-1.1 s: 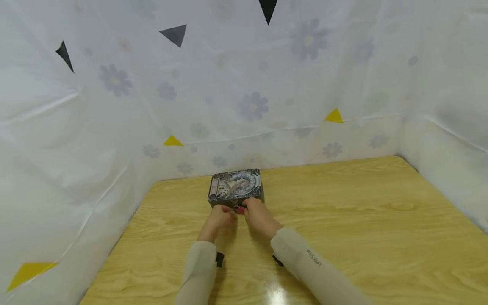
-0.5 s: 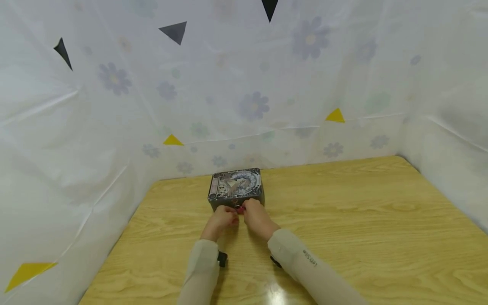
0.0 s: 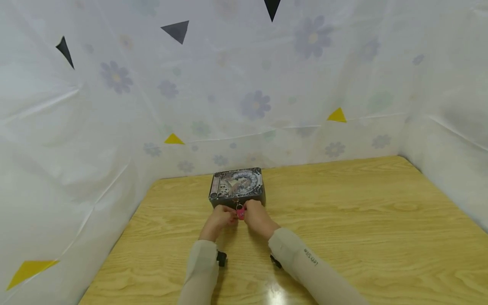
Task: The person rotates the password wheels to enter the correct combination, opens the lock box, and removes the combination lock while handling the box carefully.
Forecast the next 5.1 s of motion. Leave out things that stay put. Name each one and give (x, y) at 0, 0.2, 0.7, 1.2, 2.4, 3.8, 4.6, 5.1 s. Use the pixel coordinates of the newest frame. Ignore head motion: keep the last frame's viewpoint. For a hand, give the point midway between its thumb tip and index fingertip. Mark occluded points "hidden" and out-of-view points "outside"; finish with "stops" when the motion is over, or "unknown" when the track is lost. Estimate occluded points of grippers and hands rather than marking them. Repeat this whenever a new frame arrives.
right hand: (247, 212) (247, 212) (247, 211) (245, 212) (239, 214) stops

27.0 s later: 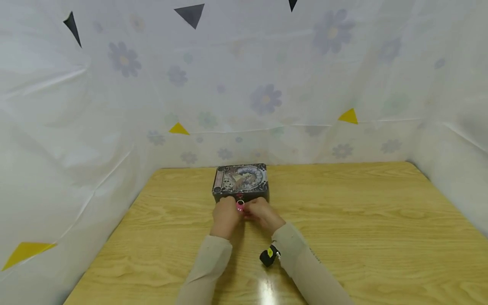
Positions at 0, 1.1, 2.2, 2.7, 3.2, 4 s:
right hand: (244, 210) (244, 206) (244, 207) (247, 208) (248, 207) (256, 201)

